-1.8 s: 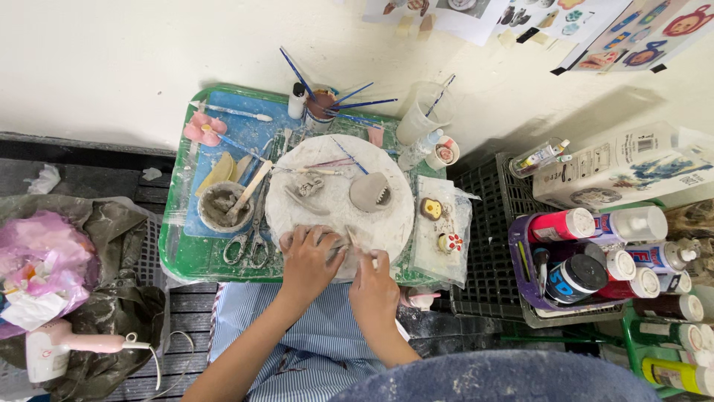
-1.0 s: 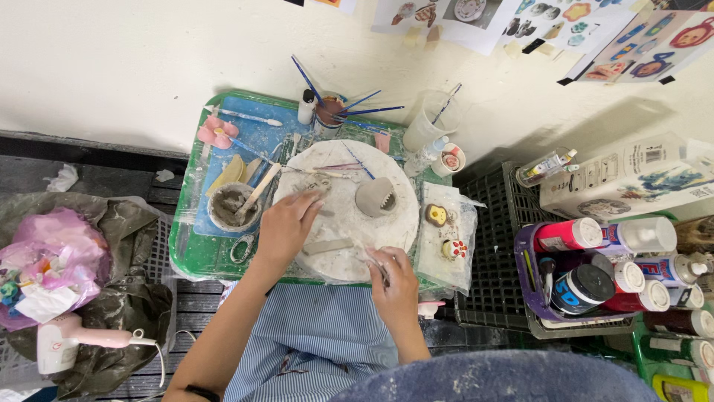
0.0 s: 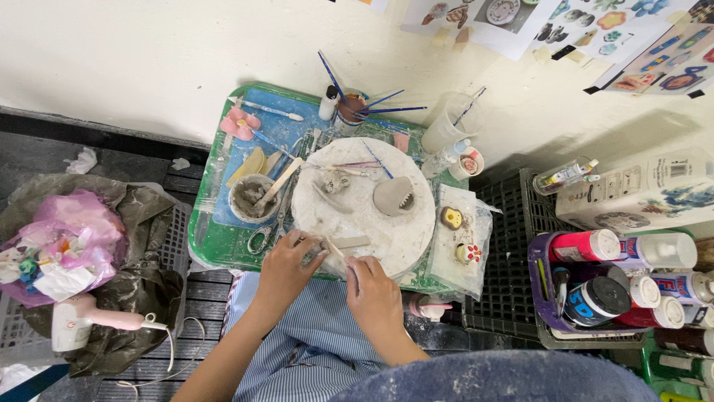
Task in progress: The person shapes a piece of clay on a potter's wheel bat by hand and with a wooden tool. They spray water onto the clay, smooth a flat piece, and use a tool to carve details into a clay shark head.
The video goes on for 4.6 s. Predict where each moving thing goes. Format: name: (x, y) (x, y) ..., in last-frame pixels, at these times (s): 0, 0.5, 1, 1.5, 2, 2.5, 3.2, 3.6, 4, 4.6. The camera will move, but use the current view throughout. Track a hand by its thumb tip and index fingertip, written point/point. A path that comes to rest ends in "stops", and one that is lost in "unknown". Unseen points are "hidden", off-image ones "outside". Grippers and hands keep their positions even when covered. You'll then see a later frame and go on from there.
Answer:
wooden modeling knife: (339, 254) (338, 258) (376, 259) (395, 245) (382, 235) (387, 237) (366, 231) (404, 247) (448, 230) (433, 223)
flat gray clay strip: (349, 242) (349, 242) (349, 242) (349, 242) (349, 242) (349, 242) (350, 241) (365, 248) (407, 227) (396, 231)
left hand: (324, 254)/(318, 241) (322, 259)/(315, 243) (315, 237)/(310, 227) (334, 241)/(329, 218) (325, 258)/(321, 242) (325, 255)/(317, 238) (332, 251)/(334, 233) (347, 258)/(353, 237) (388, 236)/(391, 218) (381, 240)/(379, 227)
right hand: (349, 271)/(350, 261) (349, 275)/(348, 264) (372, 266)/(375, 258) (398, 256)/(395, 257) (386, 247)/(383, 244) (375, 249)/(383, 240) (360, 249)/(370, 229) (375, 259)/(384, 241) (418, 238)/(433, 231) (405, 237)/(420, 225)

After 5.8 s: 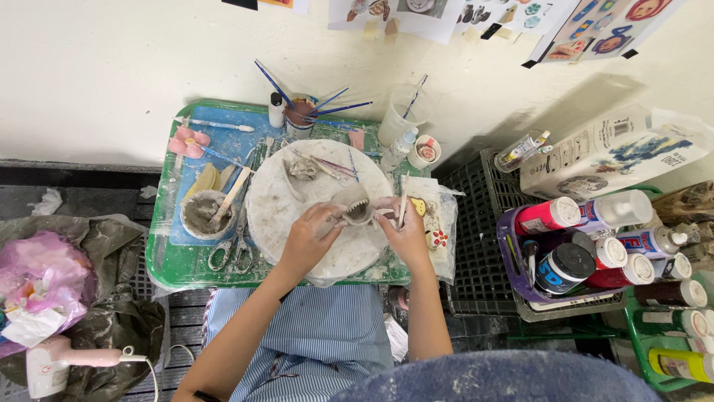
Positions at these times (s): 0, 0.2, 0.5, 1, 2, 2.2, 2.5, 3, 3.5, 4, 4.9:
wooden modeling knife: (403, 207) (402, 209) (405, 211) (333, 239) (293, 238) (292, 238) (291, 240) (301, 249) (307, 244) stops
flat gray clay strip: (358, 221) (358, 222) (358, 226) (293, 249) (288, 249) (288, 250) (288, 251) (295, 256) stops
left hand: (342, 227)/(341, 211) (343, 226)/(339, 210) (342, 232)/(339, 215) (285, 236)/(280, 220) (289, 256)/(271, 234) (288, 256)/(271, 236) (291, 258)/(273, 238) (293, 259)/(280, 241) (289, 256)/(279, 241) (289, 255)/(279, 240) (289, 246)/(285, 227)
right hand: (377, 217)/(388, 208) (376, 217)/(385, 203) (377, 221)/(389, 209) (319, 261)/(333, 248) (306, 241)/(302, 232) (306, 241)/(303, 233) (311, 249)/(307, 242) (323, 265)/(312, 245) (319, 249)/(314, 238) (326, 255)/(322, 245) (330, 257)/(323, 245)

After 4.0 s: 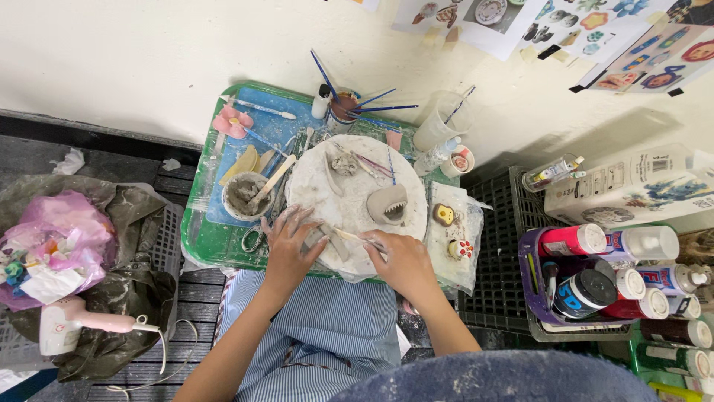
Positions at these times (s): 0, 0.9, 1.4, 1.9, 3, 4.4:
wooden modeling knife: (353, 237) (353, 234) (359, 245) (354, 242) (344, 247) (354, 251)
left hand: (326, 242)/(318, 225) (330, 232)/(328, 214) (330, 191)/(327, 182) (326, 207)/(327, 188) (320, 230)/(322, 215) (339, 258)/(328, 223)
right hand: (367, 246)/(364, 236) (370, 249)/(364, 236) (371, 256)/(368, 245) (364, 250)/(361, 240) (358, 265)/(356, 251) (371, 261)/(368, 252)

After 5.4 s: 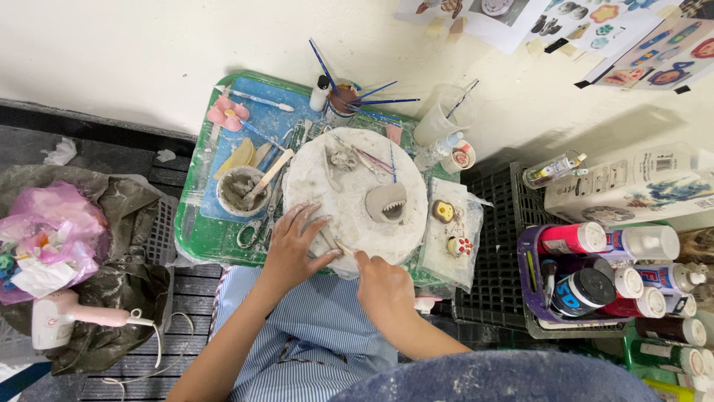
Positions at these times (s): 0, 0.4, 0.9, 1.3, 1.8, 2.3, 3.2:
wooden modeling knife: (348, 251) (351, 251) (352, 257) (380, 259) (353, 226) (344, 227) (343, 219)
left hand: (337, 254)/(325, 219) (335, 254)/(323, 219) (338, 263)/(339, 235) (324, 237)/(333, 230) (347, 179)/(352, 160) (315, 229)/(317, 205) (318, 233)/(321, 211)
right hand: (367, 271)/(364, 255) (371, 274)/(367, 257) (369, 273)/(363, 258) (388, 271)/(384, 258) (361, 253)/(360, 228) (334, 256)/(342, 244) (337, 235)/(339, 223)

